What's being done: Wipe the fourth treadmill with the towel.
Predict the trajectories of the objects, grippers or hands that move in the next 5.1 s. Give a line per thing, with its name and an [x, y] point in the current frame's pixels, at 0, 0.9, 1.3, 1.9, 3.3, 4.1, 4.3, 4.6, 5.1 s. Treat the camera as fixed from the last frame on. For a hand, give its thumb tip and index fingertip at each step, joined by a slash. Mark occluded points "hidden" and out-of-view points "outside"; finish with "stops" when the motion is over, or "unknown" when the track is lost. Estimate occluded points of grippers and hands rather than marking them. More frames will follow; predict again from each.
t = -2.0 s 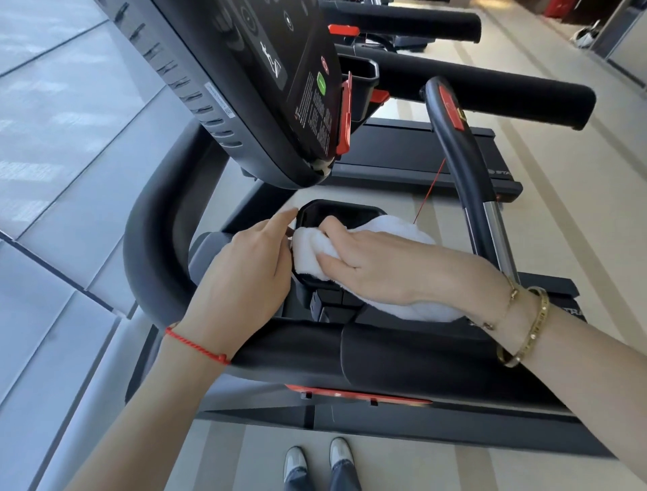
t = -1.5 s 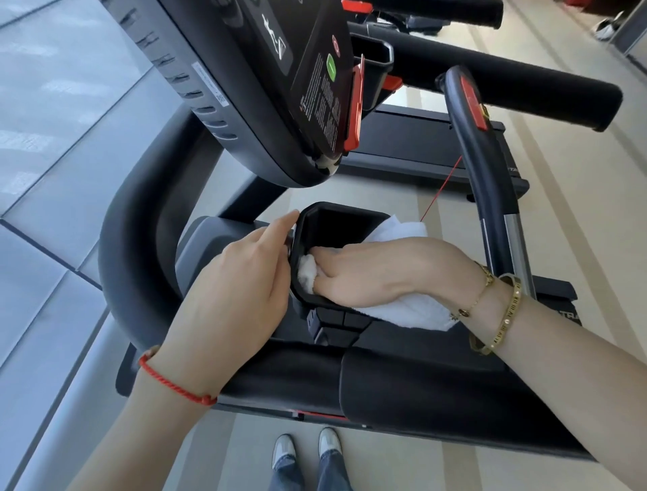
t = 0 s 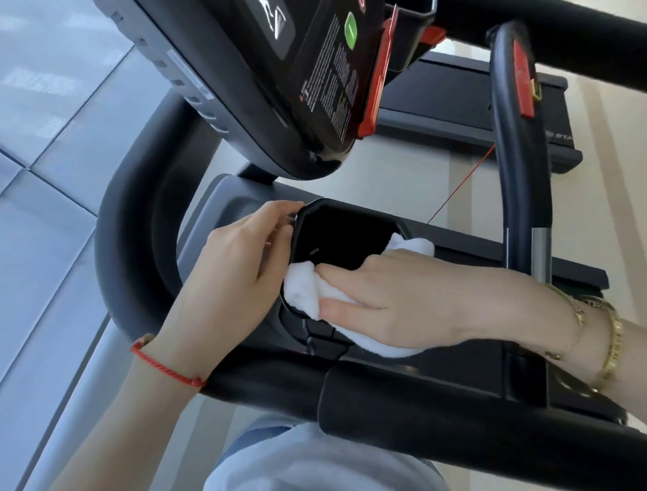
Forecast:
white towel: [349, 299] [374, 270] [374, 260] [378, 286] [329, 310] [363, 274] [367, 279] [370, 262] [380, 251]
left hand: [283, 228]/[305, 206] [294, 226]/[313, 201] [297, 225]/[315, 201] [291, 231]/[307, 197] [277, 267]/[303, 219] [290, 267]/[302, 221] stops
right hand: [318, 305]/[322, 291] [326, 283]/[322, 274] [348, 275]/[374, 286] [319, 278]/[320, 277] [307, 340]/[290, 277] [370, 262]/[381, 204] [375, 289]/[376, 231] [387, 262]/[379, 227] [378, 239]/[391, 184]

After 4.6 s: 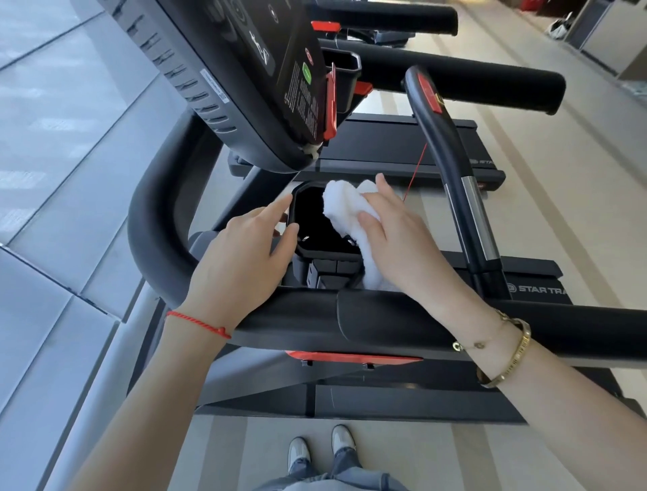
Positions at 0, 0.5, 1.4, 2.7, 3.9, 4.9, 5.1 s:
white towel: [352, 218] [358, 213] [371, 219] [326, 241] [430, 316] outside outside
left hand: [294, 223]/[295, 191] [294, 224]/[296, 191] [295, 218]/[294, 180] [263, 243]/[264, 233] [348, 305]/[358, 290] [584, 327]/[574, 318] [632, 343]/[624, 333]
right hand: [364, 209]/[353, 191] [355, 201]/[355, 162] [359, 195]/[360, 184] [322, 236]/[288, 211] [412, 317]/[420, 283] outside outside

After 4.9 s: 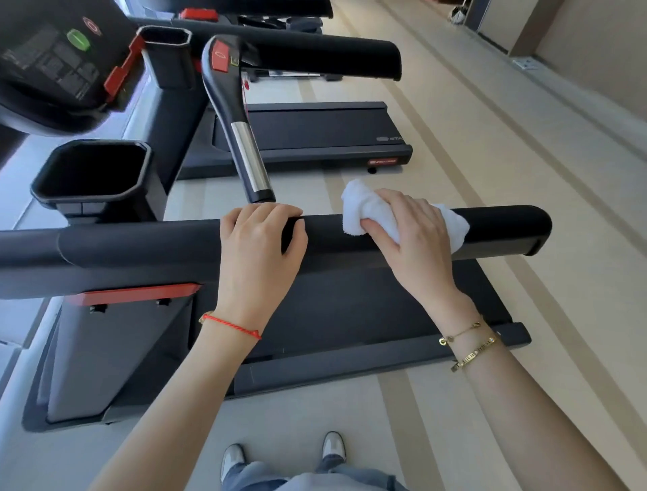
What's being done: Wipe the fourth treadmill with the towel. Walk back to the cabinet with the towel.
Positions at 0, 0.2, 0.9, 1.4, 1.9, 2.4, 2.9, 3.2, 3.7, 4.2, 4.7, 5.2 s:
white towel: [384, 215] [418, 220] [517, 357] [604, 408] outside outside outside outside outside outside outside outside
left hand: [294, 222]/[298, 219] [329, 227]/[332, 223] [431, 317]/[436, 309] [503, 326]/[508, 324] outside outside outside outside outside outside outside outside/[644, 39]
right hand: [374, 211]/[375, 201] [411, 227]/[419, 196] [511, 364]/[531, 342] [598, 409]/[623, 397] outside outside outside outside outside outside outside outside

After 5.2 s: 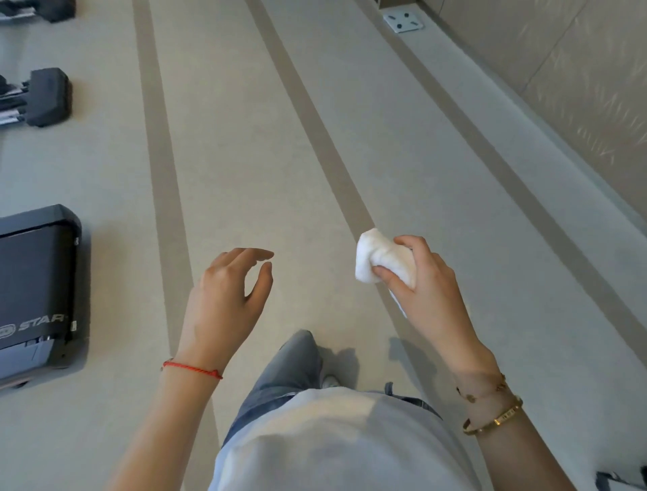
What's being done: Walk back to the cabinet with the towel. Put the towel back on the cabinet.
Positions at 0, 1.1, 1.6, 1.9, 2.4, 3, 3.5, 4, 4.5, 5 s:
white towel: [386, 260] outside outside outside outside outside outside outside outside outside
left hand: [266, 265]/[270, 258] outside outside outside outside outside outside outside outside outside
right hand: [378, 265]/[395, 245] outside outside outside outside outside outside outside outside outside

